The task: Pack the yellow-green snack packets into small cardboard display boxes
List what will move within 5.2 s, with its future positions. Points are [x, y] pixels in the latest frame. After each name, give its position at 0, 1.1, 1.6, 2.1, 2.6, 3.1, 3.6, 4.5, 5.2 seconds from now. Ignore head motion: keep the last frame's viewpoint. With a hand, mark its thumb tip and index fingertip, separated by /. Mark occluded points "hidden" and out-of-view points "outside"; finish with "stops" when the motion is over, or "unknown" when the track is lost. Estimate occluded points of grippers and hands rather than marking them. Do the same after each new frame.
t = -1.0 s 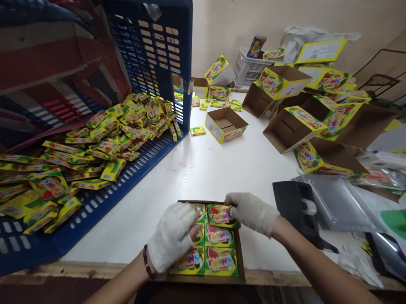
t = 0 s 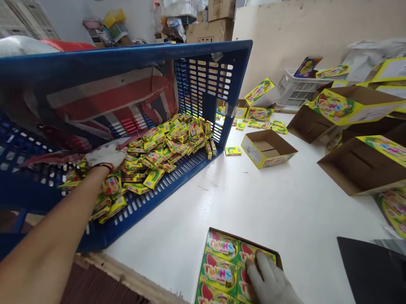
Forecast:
yellow-green snack packet: hidden [147, 231] [181, 252] [218, 257] outside outside stops
yellow-green snack packet: hidden hidden [195, 210] [195, 210] [199, 211] [222, 243] [220, 274] stops
yellow-green snack packet: hidden hidden [177, 198] [177, 198] [177, 198] [177, 198] [180, 194] [221, 244] [226, 246]
yellow-green snack packet: hidden hidden [197, 183] [197, 183] [197, 183] [197, 183] [197, 183] [192, 187] outside
left hand: [132, 144]/[122, 150] [164, 197]/[155, 191] [187, 262]/[183, 229] [197, 267]/[202, 251] [197, 215]/[201, 206] [210, 240]/[213, 221] [184, 197]/[180, 191] [188, 189]/[194, 186] [203, 204]/[204, 199]
right hand: [252, 278]/[245, 263] [255, 277]/[244, 256] [266, 279]/[247, 264] [222, 276]/[204, 265] [233, 303]/outside [232, 255]/[226, 241] [231, 266]/[227, 268] [236, 255]/[226, 246] outside

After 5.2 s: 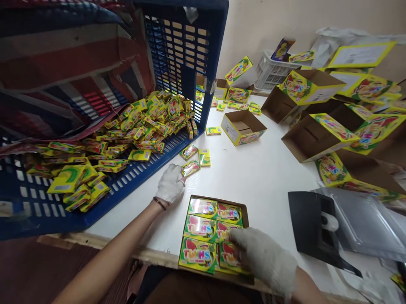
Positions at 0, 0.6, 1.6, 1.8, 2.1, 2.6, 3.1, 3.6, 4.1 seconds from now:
yellow-green snack packet: [190, 169] [208, 183] [231, 231] [231, 231] [231, 231] [231, 231] hidden hidden hidden
yellow-green snack packet: [189, 152] [189, 152] [201, 160] [229, 191] [229, 212] [225, 210] hidden hidden hidden
left hand: [184, 178]/[184, 174] [205, 195]/[197, 175] [201, 174]/[195, 160] [225, 209]/[216, 183] [202, 173]/[204, 164] [207, 170]/[212, 168] [207, 230]/[211, 218] [210, 239]/[204, 223] [212, 215]/[205, 215]
right hand: [241, 248]/[236, 251] [235, 254]/[230, 255] [226, 208]/[221, 204] [234, 195]/[229, 183] [237, 207]/[234, 211] [224, 220]/[220, 210] [221, 218]/[217, 212] [222, 218]/[220, 217] [218, 233]/[216, 210]

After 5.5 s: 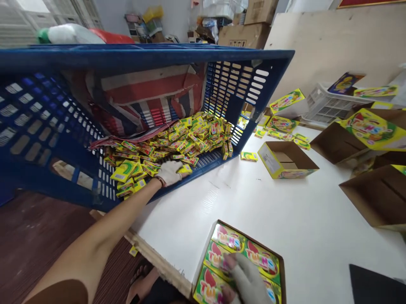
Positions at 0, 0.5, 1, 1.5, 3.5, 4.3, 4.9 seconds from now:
yellow-green snack packet: [184, 170] [172, 164] hidden hidden hidden hidden hidden
yellow-green snack packet: hidden hidden hidden hidden [185, 189] [267, 271] [259, 283]
yellow-green snack packet: hidden hidden hidden hidden [168, 170] [169, 169] [264, 245]
left hand: [187, 175]/[184, 170] [179, 175]/[177, 172] [185, 167]/[185, 164] [172, 188]/[170, 180] [181, 191]/[179, 193] [195, 180]/[190, 171] [249, 225]/[244, 232]
right hand: [230, 280]/[225, 255] [234, 249]/[232, 237] [237, 246]/[234, 240] [250, 218]/[247, 208] [245, 286]/[242, 290] [275, 269]/[259, 257] [271, 250]/[268, 230]

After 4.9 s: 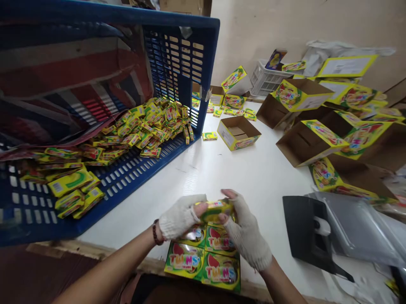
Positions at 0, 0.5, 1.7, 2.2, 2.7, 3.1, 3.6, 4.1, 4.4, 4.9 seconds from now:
filled cardboard display box: [205, 247] [205, 247] [206, 238] [204, 239] [214, 226] [223, 216] [232, 217] [245, 219] [247, 232] [247, 232]
clear plastic sheet: hidden hidden hidden hidden hidden hidden hidden [363, 229] [331, 220] [219, 181]
left hand: [204, 198]/[205, 206] [196, 195]/[198, 203] [197, 203]/[198, 202] [199, 267]/[204, 243] unknown
right hand: [225, 212]/[221, 197] [234, 212]/[225, 205] [217, 229]/[211, 210] [204, 271]/[208, 234] [268, 223]/[264, 208] [348, 239]/[362, 250] [342, 237]/[359, 248] [384, 234]/[372, 231] [355, 193]/[360, 205] [242, 175]/[243, 176]

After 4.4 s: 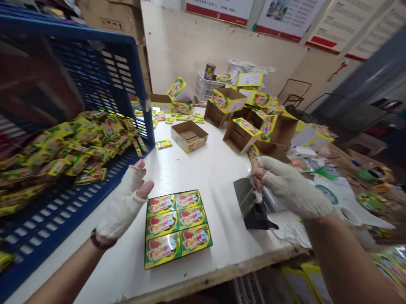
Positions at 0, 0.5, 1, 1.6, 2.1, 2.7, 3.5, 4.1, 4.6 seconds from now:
filled cardboard display box: [176, 227] [176, 227] [176, 227] [184, 259] [199, 272] [207, 271] [198, 264] [190, 245] [209, 209]
clear plastic sheet: [244, 194] [169, 189] [179, 245] [177, 253] [175, 254] [176, 249] [177, 252] [176, 245] [192, 199]
left hand: [149, 182]/[140, 162] [149, 184]/[147, 179] [150, 207]/[148, 217] [200, 235]/[207, 221] [208, 253]/[210, 225] [208, 250]/[210, 225] [212, 256]/[211, 225] outside/[199, 278] [195, 226]/[209, 218]
right hand: [251, 170]/[256, 177] [188, 177]/[192, 177] [197, 202]/[197, 207] [206, 243]/[203, 217] [240, 257]/[237, 251] [280, 223]/[280, 230] [217, 244]/[223, 246] [219, 246]/[223, 246] [270, 216]/[269, 222]

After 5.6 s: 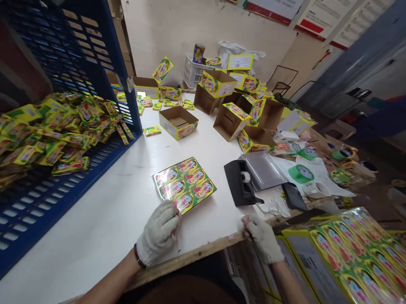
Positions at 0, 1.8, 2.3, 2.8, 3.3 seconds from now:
filled cardboard display box: [184, 186] [185, 181] [189, 178] stops
clear plastic sheet: [184, 186] [185, 181] [189, 178] stops
left hand: [177, 216]/[181, 223] [178, 207]/[181, 207] [181, 205]/[187, 203] [181, 204]/[184, 207] [180, 208]/[190, 201]
right hand: [241, 215]/[245, 225] [262, 197]/[258, 196] [267, 209]/[264, 214] [227, 212]/[227, 218] [191, 208]/[191, 213]

